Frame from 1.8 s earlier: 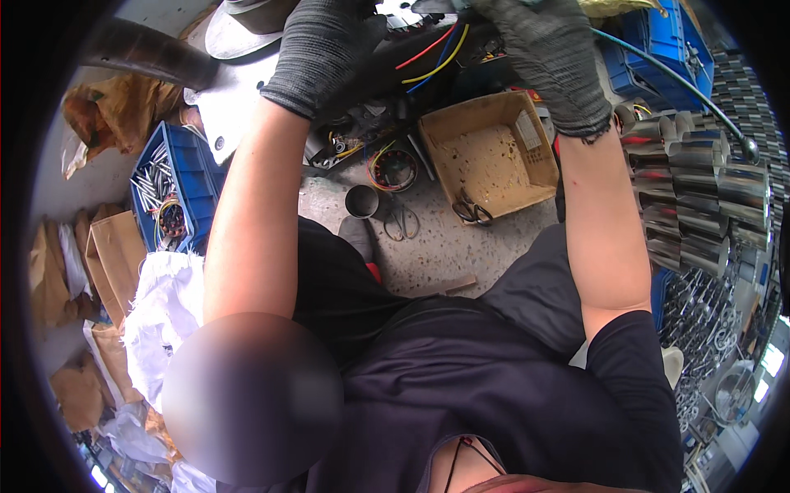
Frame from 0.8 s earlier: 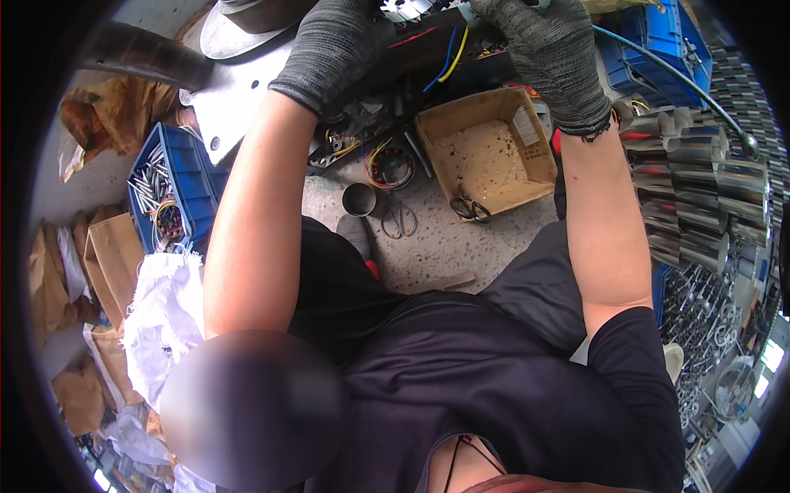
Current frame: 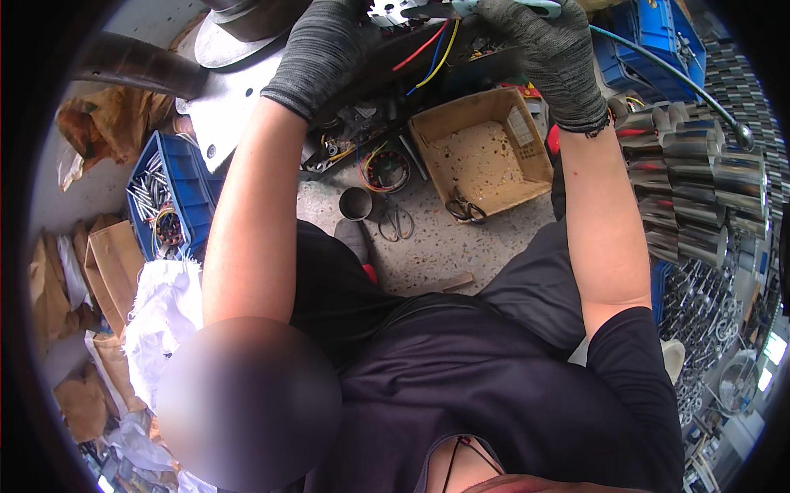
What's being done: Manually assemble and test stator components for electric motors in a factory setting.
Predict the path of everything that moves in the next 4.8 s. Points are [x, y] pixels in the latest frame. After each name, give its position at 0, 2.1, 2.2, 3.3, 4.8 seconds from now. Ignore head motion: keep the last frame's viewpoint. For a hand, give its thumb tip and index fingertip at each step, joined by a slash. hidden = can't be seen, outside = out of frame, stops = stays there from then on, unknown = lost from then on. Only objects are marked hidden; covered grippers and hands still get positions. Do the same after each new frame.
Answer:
stator ring with red, yellow and blue wires: [401, 9] [401, 8] [398, 9] [384, 4] [367, 2]
knife with pale blue handle: [475, 9] hidden hidden outside outside
left hand: [395, 15]/outside [371, 20]/outside [369, 22]/outside [380, 21]/outside [339, 8]/outside
right hand: [480, 0]/outside outside outside outside outside

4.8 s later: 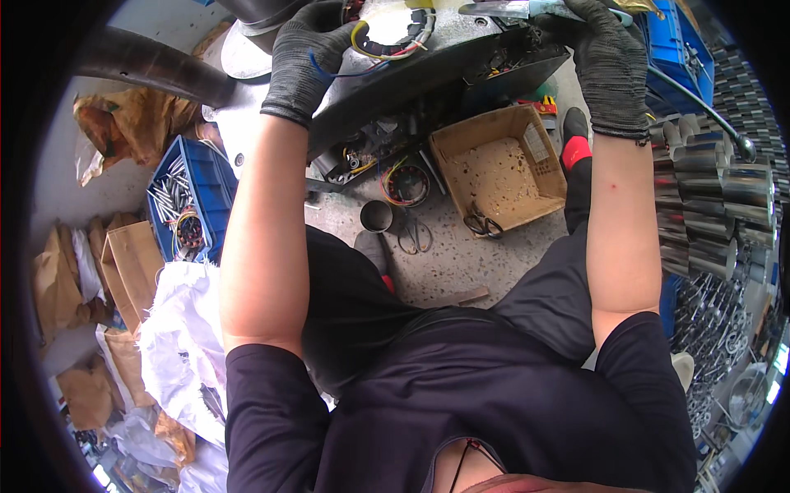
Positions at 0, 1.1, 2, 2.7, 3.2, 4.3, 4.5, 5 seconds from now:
stator ring with red, yellow and blue wires: [390, 22] [366, 6] [398, 40] [369, 42] [353, 48] [380, 51] [402, 48] [371, 34]
knife with pale blue handle: [518, 9] [433, 50] hidden [464, 25] hidden [414, 53] hidden hidden
left hand: [364, 27]/[351, 8] [327, 17]/[322, 2] [350, 27]/outside [387, 66]/outside [353, 25]/outside [383, 37]/outside [403, 32]/outside [361, 25]/outside
right hand: [571, 0]/outside [437, 67]/[430, 36] [460, 92]/[437, 39] [478, 15]/[487, 0] [469, 10]/[476, 19] [429, 4]/[439, 8] [426, 10]/[440, 11] [444, 2]/[450, 5]

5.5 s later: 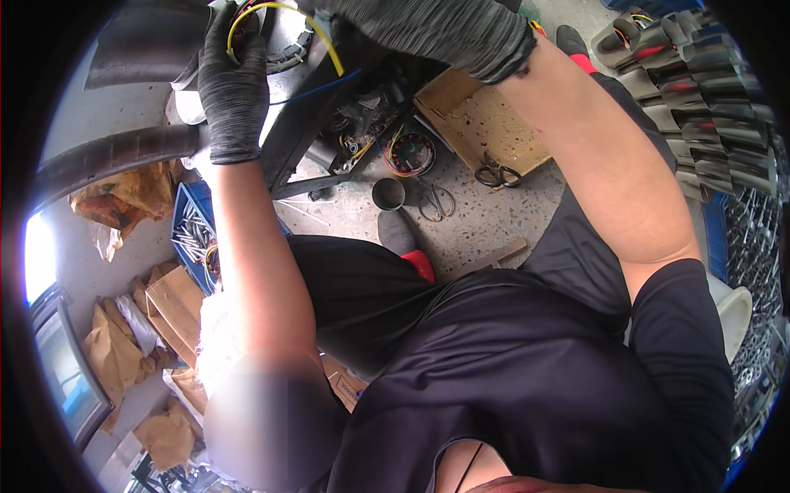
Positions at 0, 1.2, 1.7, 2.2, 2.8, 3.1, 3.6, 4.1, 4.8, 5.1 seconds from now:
stator ring with red, yellow and blue wires: [272, 35] [277, 28] [283, 26] [286, 24] [290, 23] [290, 22] [291, 21] [257, 42] [306, 29] [455, 23]
knife with pale blue handle: hidden [377, 25] [397, 14] [379, 29] [391, 20] [388, 10] [383, 12] [393, 10] [314, 15] [291, 20]
left hand: [257, 35]/outside [258, 43]/[233, 8] [262, 37]/[239, 6] [257, 36]/[236, 10] [258, 41]/[238, 8] [261, 39]/[240, 5] [263, 41]/[243, 3] [231, 40]/[213, 32] [232, 51]/[213, 19] [226, 32]/[233, 12]
right hand: outside outside [406, 18]/[395, 2] [453, 1]/outside [451, 0]/outside outside outside [417, 13]/outside outside/[292, 10] outside

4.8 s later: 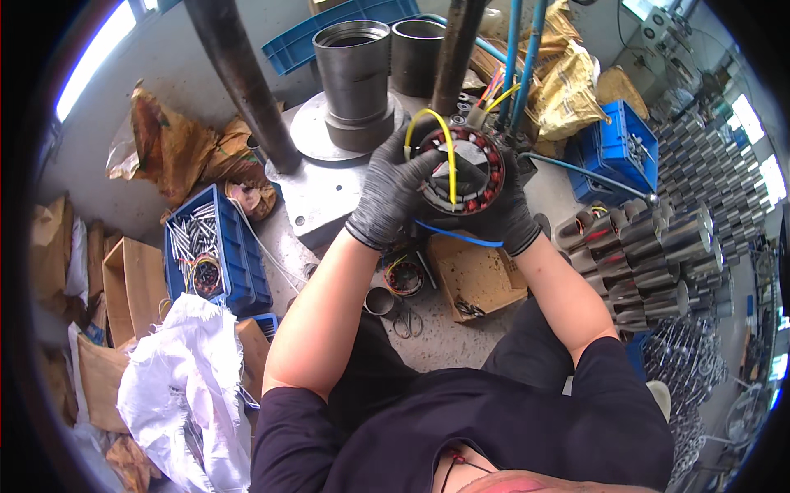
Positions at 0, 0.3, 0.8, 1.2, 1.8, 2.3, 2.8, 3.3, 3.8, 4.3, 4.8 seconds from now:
stator ring with red, yellow and blue wires: [460, 170] [507, 201] [511, 215] [497, 217] [507, 213] [510, 214] [501, 215] [509, 215] [484, 218] [493, 216] [497, 223]
knife with pale blue handle: [435, 154] [417, 145] stops
left hand: [438, 155]/[425, 121] [426, 136]/[424, 123] [498, 199]/[489, 180] [476, 200]/[472, 183] [478, 201]/[476, 192] [491, 211]/[504, 200] [485, 208]/[479, 180] [494, 208]/[491, 179] [466, 211]/[473, 195] [490, 219]/[489, 195] [488, 203]/[493, 165]
right hand: [507, 150]/[449, 151] [549, 187]/[501, 172] [538, 195]/[514, 184] [528, 198]/[501, 187] [538, 195]/[509, 185] [541, 198]/[520, 187] [500, 237]/[500, 192] [522, 232]/[501, 192] [495, 247]/[488, 199] [498, 237]/[485, 214] [513, 211]/[492, 193]

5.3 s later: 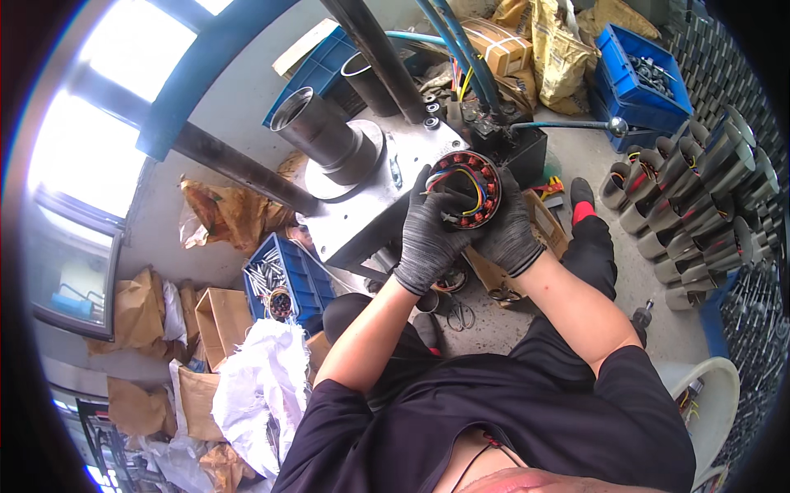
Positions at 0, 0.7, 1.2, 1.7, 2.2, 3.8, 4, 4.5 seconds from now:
stator ring with red, yellow and blue wires: [463, 190] [281, 96] [282, 101] [285, 88] [291, 94] [291, 94] [285, 97] hidden
left hand: [478, 233]/[465, 200] [304, 96]/[281, 104] [298, 109]/[282, 110] [298, 109]/[279, 95] [300, 105]/[284, 109] [294, 104]/[281, 105] [294, 112]/[275, 102] [266, 313]/[277, 311]
right hand: [489, 172]/[464, 159] [468, 188]/[459, 193] [465, 192]/[456, 193] [462, 196]/[455, 196] [463, 195]/[456, 195] [466, 195]/[458, 197] [464, 198]/[457, 201] [466, 205]/[457, 199]

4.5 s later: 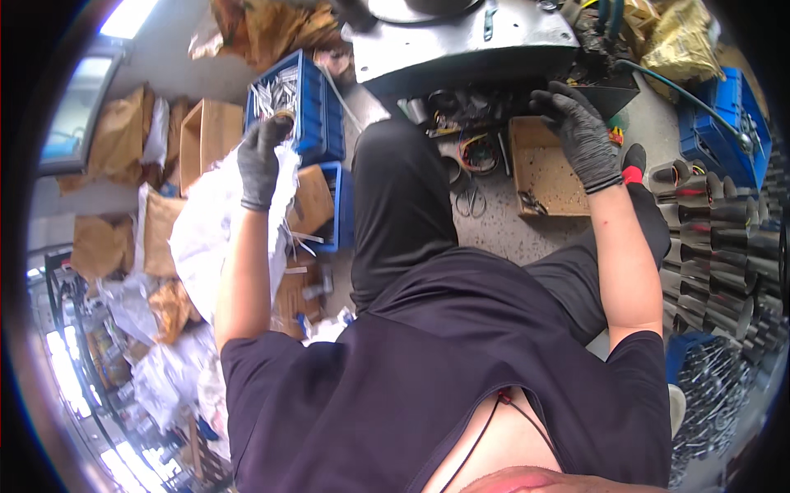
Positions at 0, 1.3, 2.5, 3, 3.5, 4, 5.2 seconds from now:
shiny steel cylindrical sleeve: hidden hidden [305, 311] [326, 288] [326, 288] [326, 288] outside
crumpled pinkish wrapping paper: hidden hidden [315, 253] [323, 273] [364, 368] hidden hidden
press lever with ball knob: [685, 94] [685, 94] [685, 94] [685, 94] [685, 94] [685, 94] [679, 56]
left hand: [270, 124]/[284, 124] [388, 347]/[386, 341] [324, 293]/[321, 283] [312, 294]/[303, 285] [334, 388]/[335, 382] [284, 342]/[282, 339] [253, 33]/[259, 35]
right hand: [561, 97]/[550, 87] [575, 154]/[570, 147] [544, 177]/[539, 168] [556, 177]/[551, 171] stops

